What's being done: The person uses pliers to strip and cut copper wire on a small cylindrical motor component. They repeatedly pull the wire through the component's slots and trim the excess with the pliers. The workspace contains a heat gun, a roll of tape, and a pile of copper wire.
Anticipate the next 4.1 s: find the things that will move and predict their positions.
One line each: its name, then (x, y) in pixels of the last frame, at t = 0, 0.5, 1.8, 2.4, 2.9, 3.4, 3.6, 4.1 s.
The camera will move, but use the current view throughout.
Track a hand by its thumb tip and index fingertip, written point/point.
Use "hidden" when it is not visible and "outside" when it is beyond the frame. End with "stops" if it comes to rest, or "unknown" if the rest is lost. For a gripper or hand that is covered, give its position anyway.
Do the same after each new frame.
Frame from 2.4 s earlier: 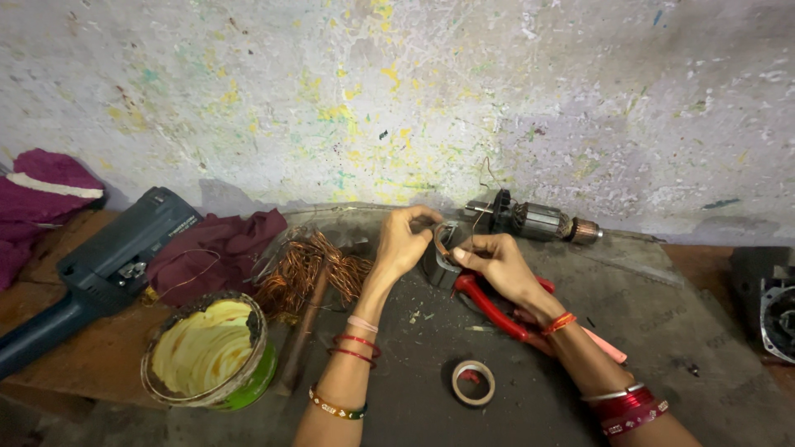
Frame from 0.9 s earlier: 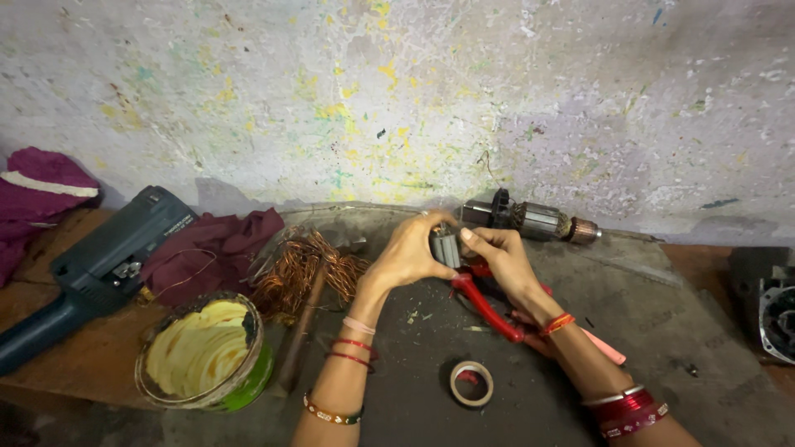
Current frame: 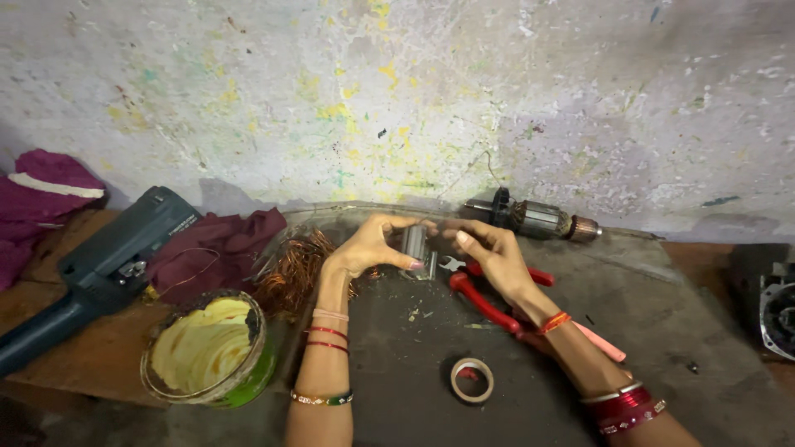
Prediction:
copper wire strand: (488, 180) (480, 203) (474, 208) (477, 213) (455, 236) (470, 220) (478, 221) (471, 212)
left hand: (420, 268)/(434, 227) (429, 280)/(446, 237) (426, 208)/(427, 226) (438, 220)/(442, 225) (417, 216)/(421, 217) (409, 211)/(412, 215) (414, 211)/(416, 217) (409, 211)/(409, 222)
right hand: (459, 236)/(448, 224) (460, 234)/(451, 227) (457, 238)/(444, 235) (463, 235)/(451, 247) (459, 277)/(457, 288) (448, 256)/(437, 250) (433, 281)/(426, 262) (432, 269)/(427, 261)

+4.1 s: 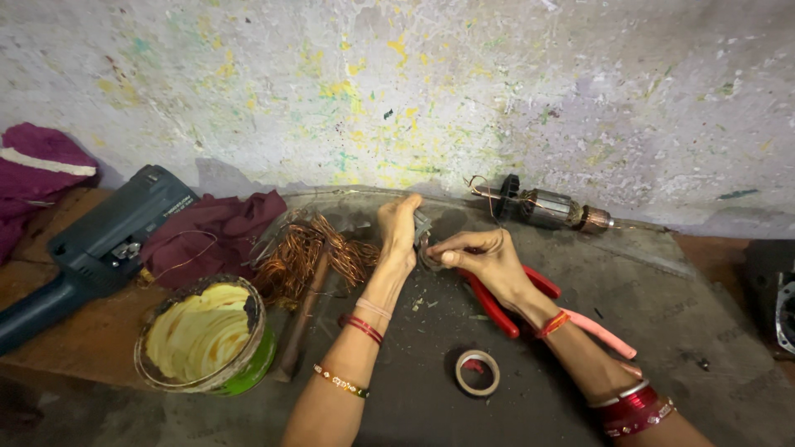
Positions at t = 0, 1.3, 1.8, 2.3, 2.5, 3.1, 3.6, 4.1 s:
grey metal motor stator: (424, 243) (419, 241) (447, 245) (444, 249) stops
copper wire strand: (484, 199) (485, 212) (496, 202) (479, 195) (478, 199) (462, 189) (458, 192) (455, 191)
left hand: (417, 196)/(417, 207) (415, 192)/(418, 201) (469, 257)/(473, 208) (461, 277)/(471, 217) (450, 276)/(464, 216) (447, 274)/(452, 239) (442, 277)/(457, 232) (420, 242)/(427, 216)
right hand: (442, 257)/(437, 249) (434, 266)/(429, 258) (463, 225)/(457, 225) (459, 227)/(448, 217) (462, 226)/(445, 227) (468, 222)/(460, 249) (469, 222)/(460, 246) (460, 244)/(455, 247)

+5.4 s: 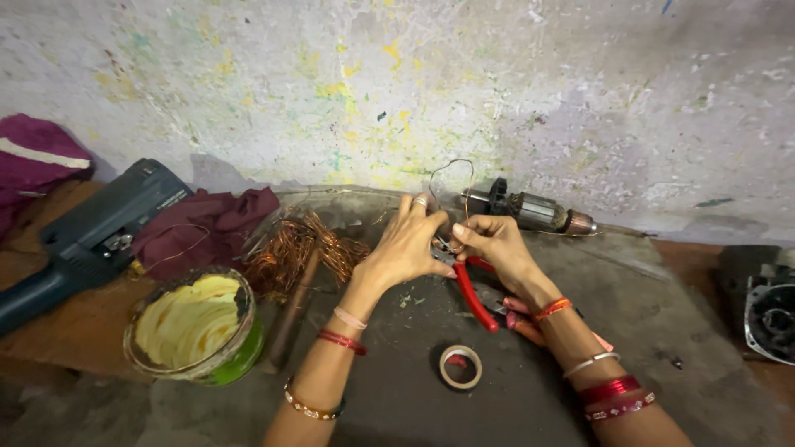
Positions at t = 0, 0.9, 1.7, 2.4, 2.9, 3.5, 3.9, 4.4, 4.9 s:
grey metal motor stator: (441, 250) (432, 241) (430, 229) (428, 234) (424, 231) (426, 223) (425, 231) (422, 239) (421, 240)
orange-handled pliers: (527, 318) (527, 318) (527, 318) (527, 318) (529, 338) (543, 220) (563, 253) hidden hidden
left hand: (450, 279)/(444, 216) (448, 275)/(444, 209) (427, 246)/(435, 207) (432, 255)/(446, 225) (438, 252)/(443, 211) (445, 213)/(438, 202) (438, 210)/(438, 213) (413, 197)/(435, 209) (417, 210)/(434, 209)
right hand: (459, 229)/(456, 238) (443, 251)/(437, 233) (456, 224)/(451, 227) (491, 308)/(481, 273) (507, 311)/(501, 278) (577, 190)/(557, 185) (599, 203)/(580, 191) (614, 309)/(614, 294) (567, 337)/(573, 332)

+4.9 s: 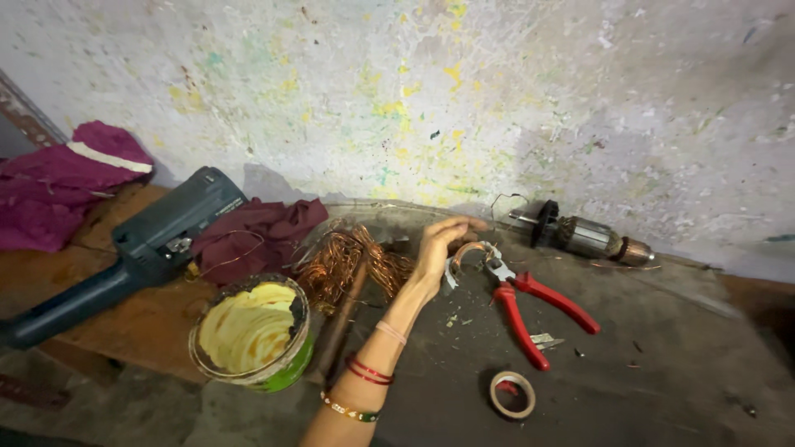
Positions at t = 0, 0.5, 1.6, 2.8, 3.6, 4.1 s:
grey metal motor stator: (466, 258) (466, 262) (472, 246) (476, 245) (481, 245) (481, 252)
copper wire strand: (494, 207) (494, 207) (502, 189) stops
left hand: (463, 228)/(481, 227) (465, 230)/(482, 227) (486, 256)/(482, 221) (480, 208)/(476, 213) (486, 213)/(483, 217) (489, 216)/(487, 213)
right hand: (624, 372)/(629, 367) (487, 296)/(489, 262) (509, 219)/(496, 227) (510, 224)/(502, 238) (512, 228)/(507, 239) (518, 218)/(513, 229)

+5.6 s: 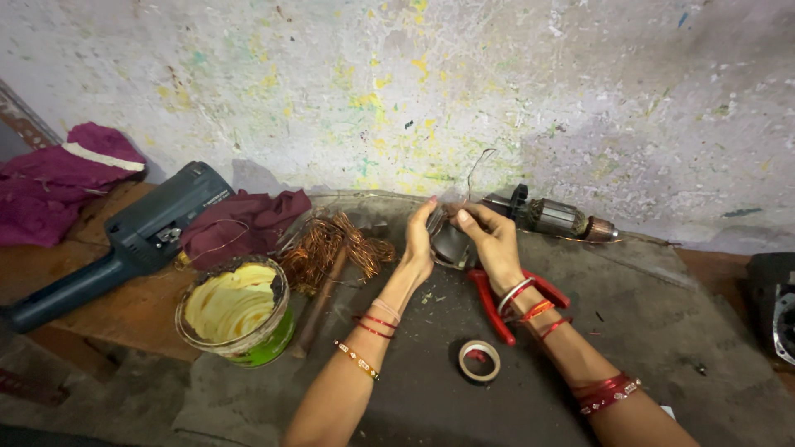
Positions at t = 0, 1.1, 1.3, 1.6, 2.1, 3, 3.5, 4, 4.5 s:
grey metal motor stator: (451, 241) (435, 245) (434, 245) (434, 244) (435, 245) (437, 246) (445, 234) (446, 238) (443, 240)
red-handled cutting pliers: (487, 283) (487, 283) (487, 283) (491, 271) (494, 235) (466, 237) (470, 245) (474, 235) (477, 235)
left hand: (430, 200)/(444, 204) (430, 203)/(434, 211) (428, 201)/(435, 211) (428, 204)/(436, 208) (426, 203)/(431, 211) (425, 204)/(438, 211) (459, 213)/(451, 219) (451, 201)/(452, 204) (441, 197)/(452, 212)
right hand: (461, 215)/(452, 208) (471, 272)/(503, 240) (485, 310)/(510, 250) (517, 311)/(531, 267) (513, 261)/(522, 240) (483, 264)/(492, 223) (474, 273)/(493, 255) (480, 262)/(485, 243) (479, 260)/(479, 260)

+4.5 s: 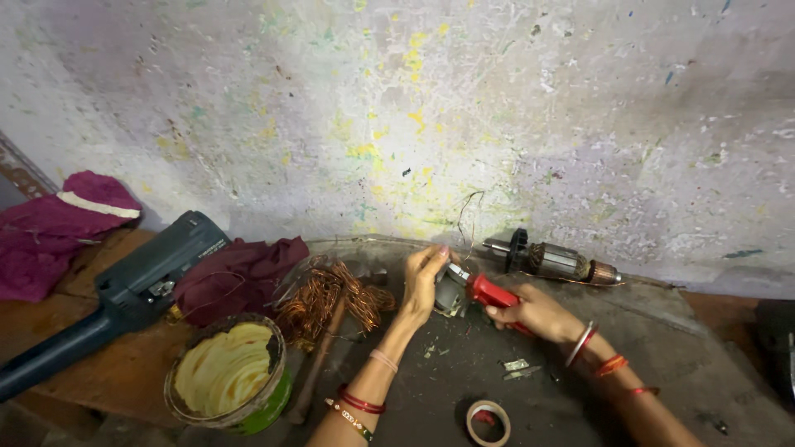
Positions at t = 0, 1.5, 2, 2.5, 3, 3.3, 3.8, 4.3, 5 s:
right hand: (486, 311)/(486, 310) (493, 323)/(497, 279) (493, 322)/(498, 278) (505, 313)/(500, 279) (515, 312)/(505, 269) (514, 310)/(506, 266) (512, 315)/(505, 268) (513, 317)/(503, 273) (502, 338)/(496, 301)

